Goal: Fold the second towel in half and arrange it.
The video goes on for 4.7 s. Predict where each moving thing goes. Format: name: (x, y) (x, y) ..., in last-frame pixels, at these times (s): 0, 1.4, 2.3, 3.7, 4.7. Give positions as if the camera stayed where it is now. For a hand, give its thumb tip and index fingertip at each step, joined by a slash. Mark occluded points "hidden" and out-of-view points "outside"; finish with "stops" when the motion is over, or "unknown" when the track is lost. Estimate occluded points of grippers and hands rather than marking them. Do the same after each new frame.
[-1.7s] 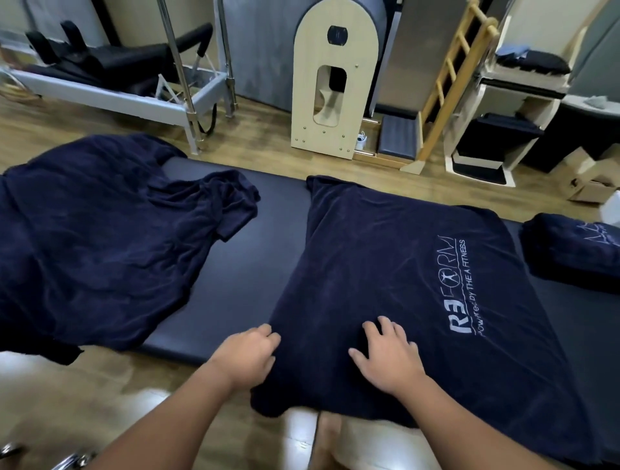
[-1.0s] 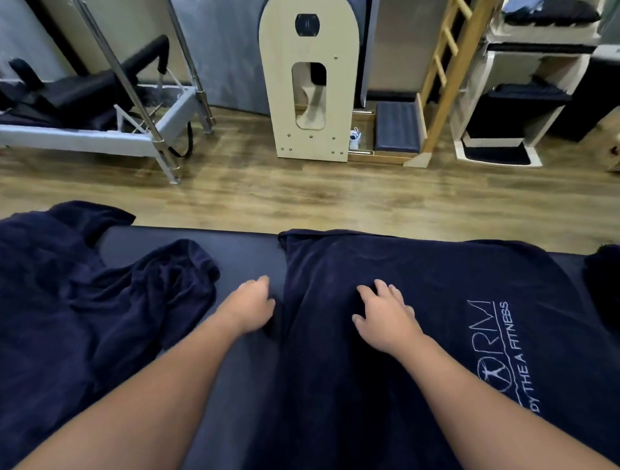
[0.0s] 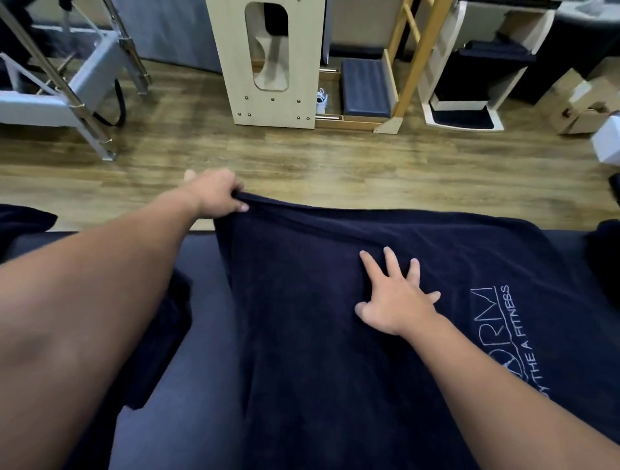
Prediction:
dark blue towel with white logo: (407, 339) (415, 360) (412, 353) (421, 383) (415, 406)
left hand: (245, 207)/(231, 206) (231, 376)/(223, 400) (250, 300)/(251, 316) outside outside
right hand: (361, 305)/(363, 250) (288, 395)/(289, 333) (274, 331)/(269, 290) outside outside

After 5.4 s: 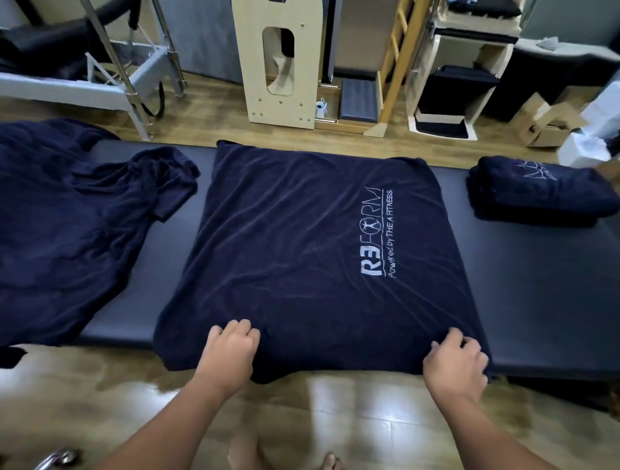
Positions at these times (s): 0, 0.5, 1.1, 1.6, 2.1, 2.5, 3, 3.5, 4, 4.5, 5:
dark blue towel with white logo: (325, 257) (337, 266) (341, 263) (346, 231) (328, 195) (324, 191) (331, 204) (332, 230) (335, 223) (327, 218) (327, 218)
left hand: (234, 376)/(244, 361) (254, 378)/(254, 369) (209, 382)/(228, 366) (223, 282)/(214, 290) (229, 164)/(231, 167) (281, 230)/(273, 216) (263, 243)/(266, 240) (251, 234)/(257, 207) (232, 180)/(234, 180) (317, 219)/(323, 179) (320, 227)/(325, 181)
right hand: (437, 349)/(450, 342) (491, 352)/(497, 355) (427, 372)/(430, 367) (461, 300)/(452, 289) (447, 190)/(439, 182) (391, 232)/(382, 222) (405, 254)/(400, 253) (405, 246)/(403, 234) (424, 200)/(426, 203) (371, 204)/(373, 187) (374, 199)/(382, 182)

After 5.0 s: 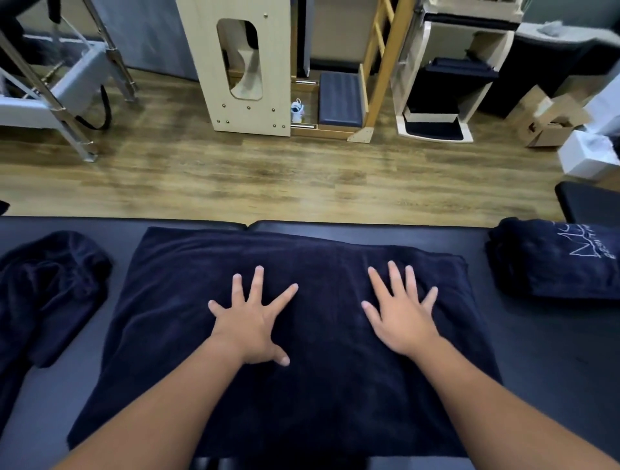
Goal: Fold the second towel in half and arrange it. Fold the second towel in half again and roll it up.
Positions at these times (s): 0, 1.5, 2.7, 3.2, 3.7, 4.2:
dark blue towel with white logo: (300, 339) (202, 373) (207, 401) (327, 385) (406, 355) (404, 349)
left hand: (290, 358)/(294, 281) outside outside (252, 468)/(255, 437) (513, 420)/(499, 410) (365, 393)/(315, 348)
right hand: (366, 300)/(376, 268) (134, 310)/(103, 298) (114, 306)/(103, 313) (257, 260)/(243, 264) (460, 255)/(432, 253) (420, 411)/(409, 350)

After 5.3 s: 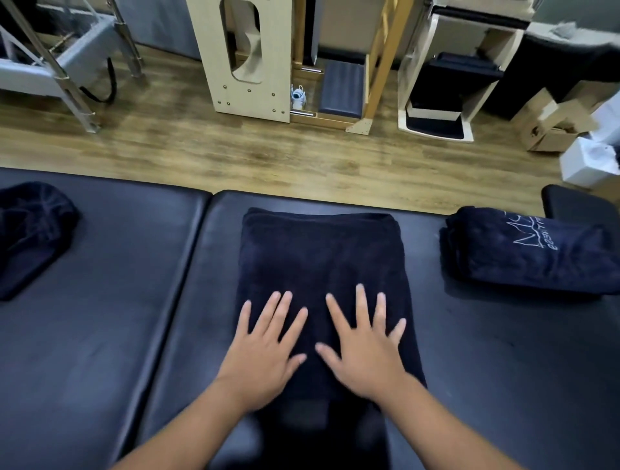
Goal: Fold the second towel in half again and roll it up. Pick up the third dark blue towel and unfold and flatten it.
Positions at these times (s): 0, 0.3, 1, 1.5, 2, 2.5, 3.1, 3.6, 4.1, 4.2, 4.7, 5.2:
dark blue towel with white logo: (325, 300) (323, 302) (320, 309) (333, 278) (325, 277) (328, 281) (466, 342) (552, 330) (566, 328) stops
left hand: (301, 356)/(297, 313) (268, 399)/(269, 341) (233, 388)/(257, 368) (253, 243)/(247, 238) (298, 289)/(266, 246) (296, 279)/(266, 246) (441, 348)/(406, 295) (546, 340)/(493, 292) (524, 344)/(494, 320) (514, 362)/(484, 350) outside outside
right hand: (318, 341)/(333, 292) (377, 396)/(376, 352) (411, 395)/(398, 381) (402, 249)/(393, 236) (355, 262)/(374, 237) (356, 295)/(384, 264) (486, 357)/(525, 336) (577, 345)/(612, 318) (561, 345)/(568, 314) (544, 354)/(550, 320) outside outside

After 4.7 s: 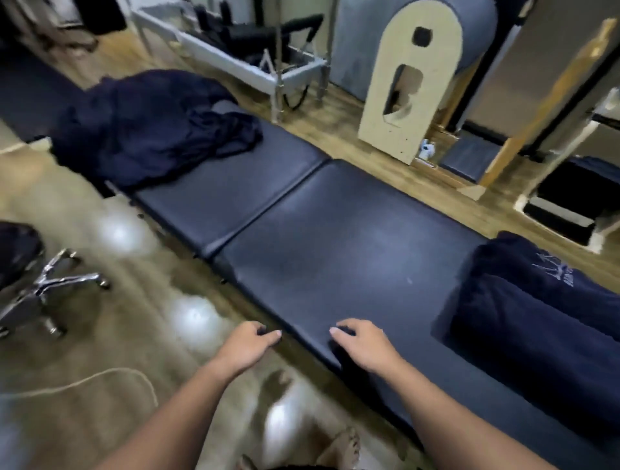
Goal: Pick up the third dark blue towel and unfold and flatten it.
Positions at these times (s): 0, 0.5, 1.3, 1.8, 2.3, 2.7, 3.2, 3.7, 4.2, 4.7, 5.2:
dark blue towel with white logo: (155, 126) (155, 126) (155, 126) (155, 126) (155, 126) (155, 126) (173, 113) (172, 127) (182, 127) (233, 165) (301, 220)
left hand: (281, 332)/(269, 348) (125, 391)/(122, 404) (79, 273)/(70, 286) (72, 200)/(64, 208) (116, 145)/(119, 148) (155, 137)/(158, 138) (218, 121)/(239, 123) (209, 126)/(220, 129) (232, 129)/(234, 126) (298, 173)/(298, 166) (362, 211)/(366, 208)
right hand: (331, 329)/(334, 329) (187, 353)/(197, 354) (117, 248)/(133, 257) (92, 177)/(113, 193) (167, 153)/(188, 150) (184, 152)/(186, 145) (179, 144)/(192, 140) (162, 162)/(170, 169) (200, 185)/(207, 186) (275, 261)/(286, 260) (333, 292)/(349, 298)

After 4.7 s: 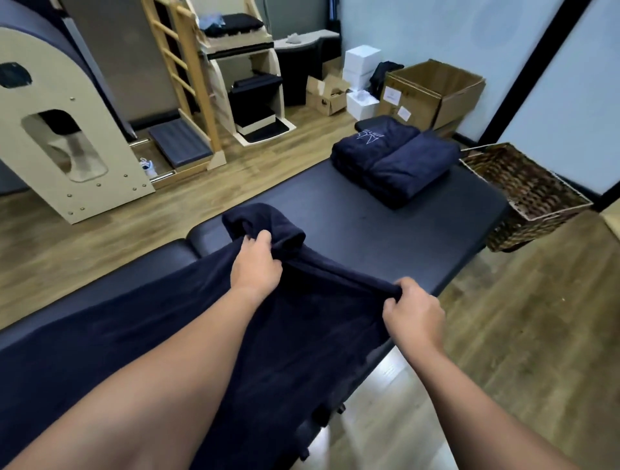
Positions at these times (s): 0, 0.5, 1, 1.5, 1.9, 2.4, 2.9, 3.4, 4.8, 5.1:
dark blue towel with white logo: (213, 349) (287, 293) (304, 275) (293, 271) (257, 289) (221, 338) (194, 342) (188, 367) (228, 336) (240, 315)
left hand: (269, 259)/(268, 252) (300, 223)/(293, 221) (308, 189)/(305, 190) (319, 238)/(304, 220) (316, 259)/(312, 258) (288, 375)/(283, 366) (250, 405)/(237, 377) (218, 435)/(221, 441) (186, 303)/(176, 261) (166, 257)/(163, 253)
right hand: (401, 299)/(395, 290) (391, 270)/(394, 260) (422, 253)/(419, 250) (403, 253)/(405, 236) (391, 295)/(390, 289) (374, 299)/(382, 300) (375, 314)/(371, 308) (370, 340)/(381, 344) (301, 227)/(302, 200) (314, 207)/(312, 203)

